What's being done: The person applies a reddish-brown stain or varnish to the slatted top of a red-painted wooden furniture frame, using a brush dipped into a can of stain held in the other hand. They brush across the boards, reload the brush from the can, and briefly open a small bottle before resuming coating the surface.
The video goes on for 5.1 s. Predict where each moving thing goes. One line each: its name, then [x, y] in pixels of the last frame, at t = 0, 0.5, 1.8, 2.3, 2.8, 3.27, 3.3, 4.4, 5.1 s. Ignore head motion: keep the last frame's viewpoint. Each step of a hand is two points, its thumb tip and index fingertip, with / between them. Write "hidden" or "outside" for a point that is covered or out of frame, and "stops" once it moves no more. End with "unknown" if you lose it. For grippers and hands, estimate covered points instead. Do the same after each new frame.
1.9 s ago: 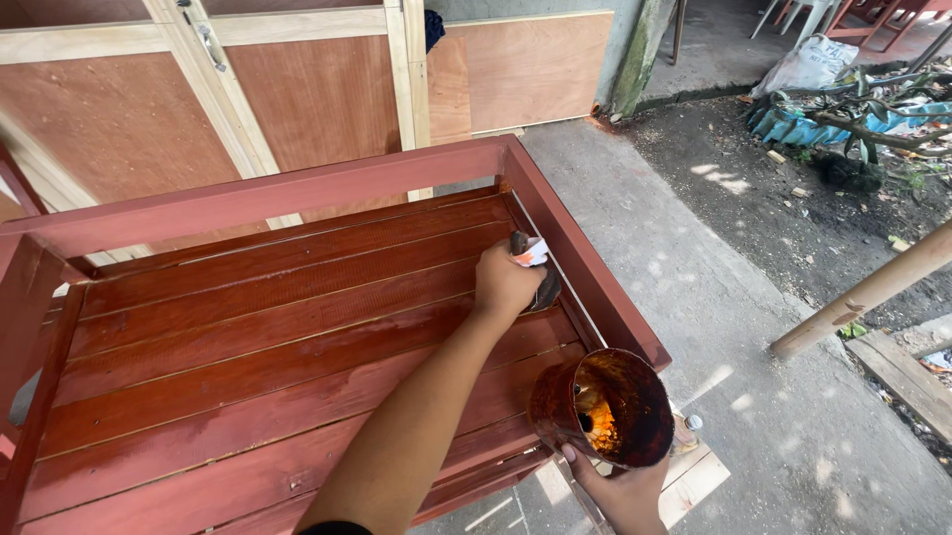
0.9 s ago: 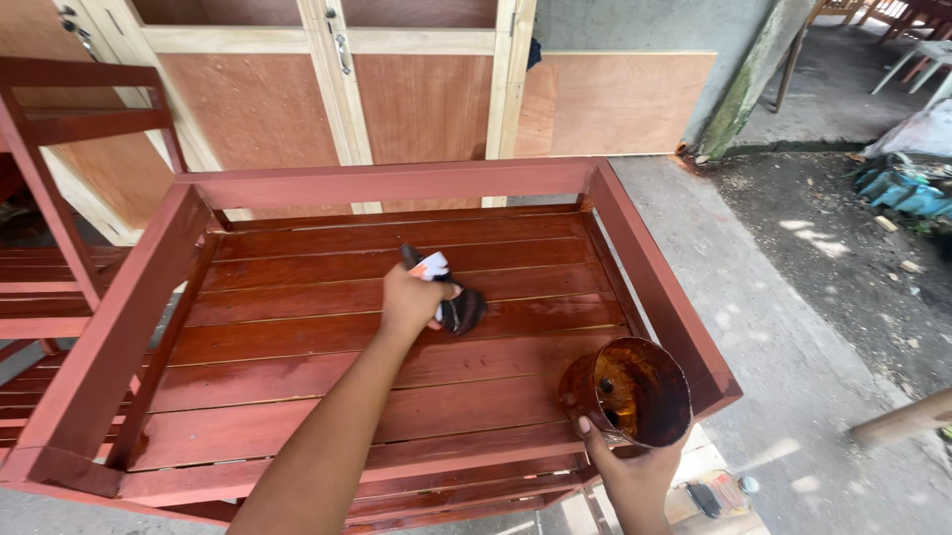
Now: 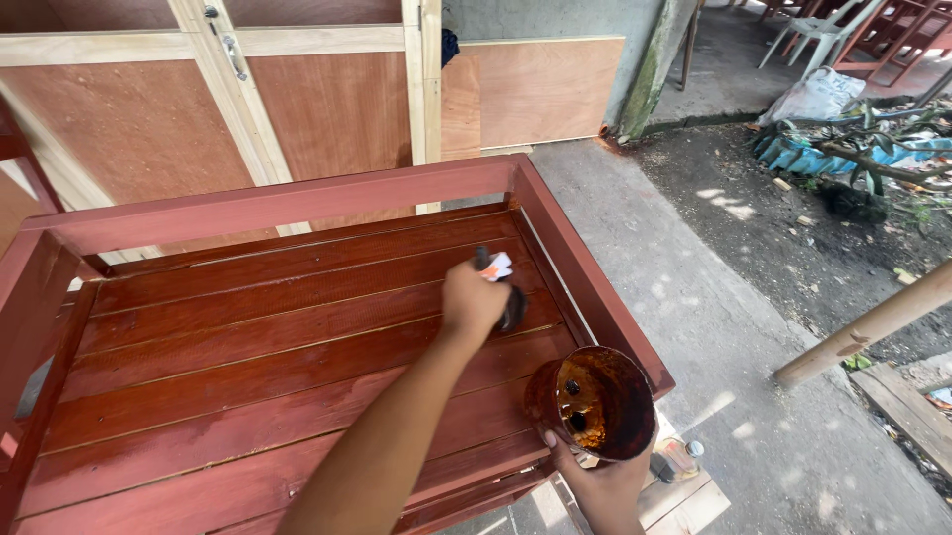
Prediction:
paintbrush with cloth-wrapped handle: [498, 282] [221, 348] [527, 277] [364, 322] [122, 370] [167, 356] [186, 351] [145, 364] [308, 375]
brown stain can: [593, 404] [570, 377] [625, 443] [573, 399] [517, 383] [506, 385] [506, 385] [472, 369] [502, 410]
left hand: [500, 284]/[495, 272] [242, 347]/[226, 350] [547, 275]/[533, 272] [380, 317]/[372, 316] [139, 367]/[111, 358] [198, 363]/[187, 336] [216, 360]/[207, 334] [141, 361]/[137, 356] [319, 364]/[304, 356]
right hand: [551, 437]/[619, 394] [532, 409]/[600, 364] [579, 473]/[648, 425] [533, 438]/[599, 388] [481, 429]/[552, 366] [471, 430]/[537, 365] [472, 429]/[538, 365] [444, 415]/[502, 342] [481, 459]/[532, 372]

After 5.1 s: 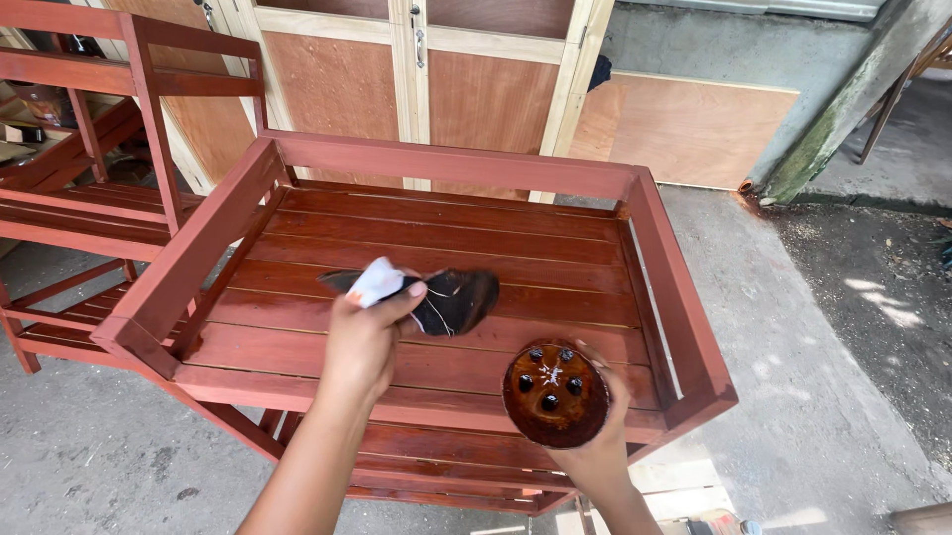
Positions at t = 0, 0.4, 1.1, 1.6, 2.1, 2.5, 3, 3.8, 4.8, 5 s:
paintbrush with cloth-wrapped handle: [409, 294] [523, 466] outside outside outside outside outside outside stops
brown stain can: [556, 392] [564, 431] outside outside outside outside outside outside stops
glass bottle of amber liquid: [720, 526] [720, 526] [720, 526] [720, 526] [720, 526] [720, 526] [720, 526] outside outside outside
small silver bottle cap: [751, 528] [751, 528] [751, 528] [751, 528] [751, 528] [751, 528] [751, 528] outside hidden hidden
left hand: [420, 289]/[411, 279] [542, 498]/[546, 449] outside outside outside outside outside outside outside outside
right hand: [524, 430]/[595, 366] [520, 471]/[595, 395] outside outside outside outside outside outside outside outside

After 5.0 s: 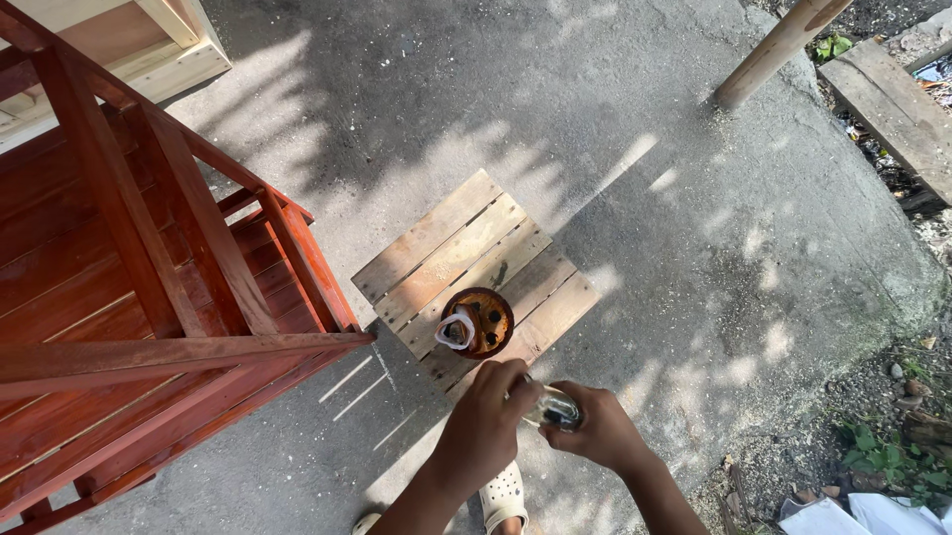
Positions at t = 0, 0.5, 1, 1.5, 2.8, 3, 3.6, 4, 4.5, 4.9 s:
glass bottle of amber liquid: [556, 409] [560, 424] [567, 423] [570, 420] [564, 421] [562, 417] [563, 386] [590, 329] [557, 298] [549, 301]
left hand: [519, 410]/[531, 389] [480, 380]/[476, 339] [486, 377]/[476, 353] [491, 377]/[479, 352] [488, 378]/[479, 354] [484, 375]/[475, 352] [533, 341]/[527, 330] [570, 329]/[590, 317] [563, 289]/[538, 271] [541, 290]/[556, 285]
right hand: [546, 433]/[546, 394] [539, 411]/[549, 383] [539, 404]/[555, 387] [534, 395]/[557, 386] [531, 389]/[553, 379] [533, 395]/[547, 379] [542, 399]/[551, 353] [566, 352]/[575, 304] [533, 299]/[543, 271] [526, 309]/[540, 281]

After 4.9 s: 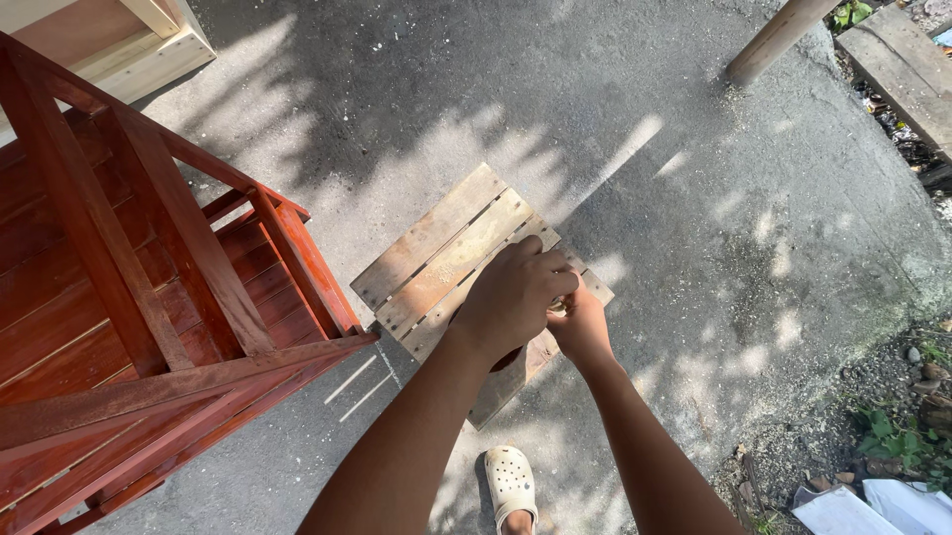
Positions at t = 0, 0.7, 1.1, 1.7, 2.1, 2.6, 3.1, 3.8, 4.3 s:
paintbrush with cloth-wrapped handle: [468, 342] [475, 348] [462, 385] outside outside outside outside hidden outside
brown stain can: [503, 357] [475, 335] [441, 399] hidden hidden hidden hidden hidden hidden
glass bottle of amber liquid: [559, 305] [537, 274] stops
left hand: [550, 293]/[566, 287] [479, 366]/[479, 341] [453, 391]/[478, 360] outside/[314, 519] outside outside outside outside outside
right hand: [533, 307]/[547, 278] [470, 379]/[516, 317] [462, 400]/[497, 332] [361, 529]/[396, 404] outside/[249, 415] outside outside [63, 494]/[35, 301] outside

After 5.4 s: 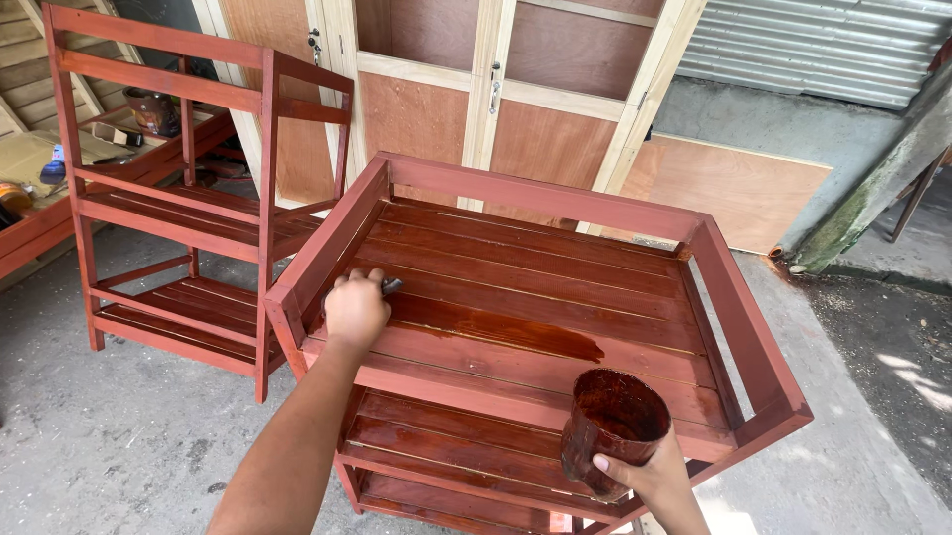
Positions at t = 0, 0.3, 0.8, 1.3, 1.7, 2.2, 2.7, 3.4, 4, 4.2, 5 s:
paintbrush with cloth-wrapped handle: [387, 288] [408, 294] [421, 281] [499, 307] [691, 359] [474, 309] [646, 350] [656, 357] [389, 318] [464, 341] [571, 342]
brown stain can: [614, 431] [602, 418] [637, 435] [666, 465] [720, 524] [696, 516] outside [705, 533] [667, 511] [679, 516] outside
left hand: [382, 304]/[382, 286] [394, 310]/[394, 291] [406, 295]/[410, 273] [491, 315]/[492, 301] [686, 363]/[682, 350] [487, 300]/[483, 304] [655, 344]/[642, 345] [660, 352]/[648, 357] [402, 308]/[397, 311] [473, 330]/[463, 332] [585, 339]/[579, 332]
right hand: [596, 455]/[626, 400] [587, 445]/[611, 386] [619, 462]/[646, 407] [649, 492]/[683, 436] outside/[741, 494] outside/[714, 487] outside/[739, 512] outside/[725, 503] outside/[683, 475] outside/[695, 482] outside/[741, 502]

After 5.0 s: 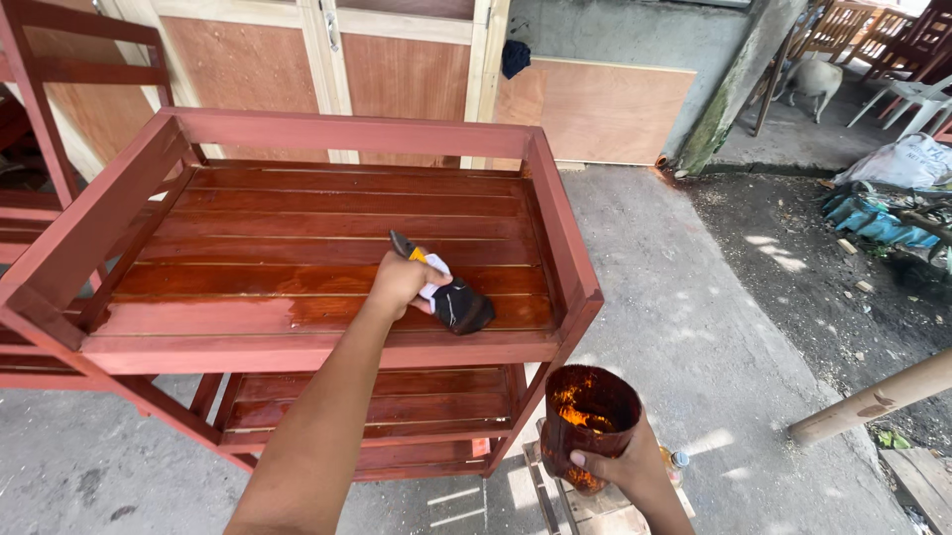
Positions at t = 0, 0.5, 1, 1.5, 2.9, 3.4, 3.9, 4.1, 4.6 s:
paintbrush with cloth-wrapped handle: [439, 281] [509, 274] [506, 274] [492, 282] [244, 285] [481, 289] [476, 293] [344, 290] [228, 313]
brown stain can: [589, 425] [584, 432] [568, 428] [565, 422] [462, 409] [510, 417] [498, 412] [467, 407] [432, 395]
left hand: [451, 275]/[446, 270] [521, 270]/[514, 270] [515, 268]/[507, 271] [498, 273]/[490, 277] [258, 293]/[256, 280] [490, 302]/[479, 286] [483, 303]/[480, 281] [356, 300]/[345, 284] [232, 313]/[234, 304]
right hand: [574, 451]/[604, 390] [570, 461]/[599, 401] [555, 460]/[586, 396] [553, 453]/[577, 388] [451, 444]/[472, 371] [496, 451]/[526, 386] [484, 446]/[511, 382] [457, 443]/[480, 372] [426, 429]/[439, 359]

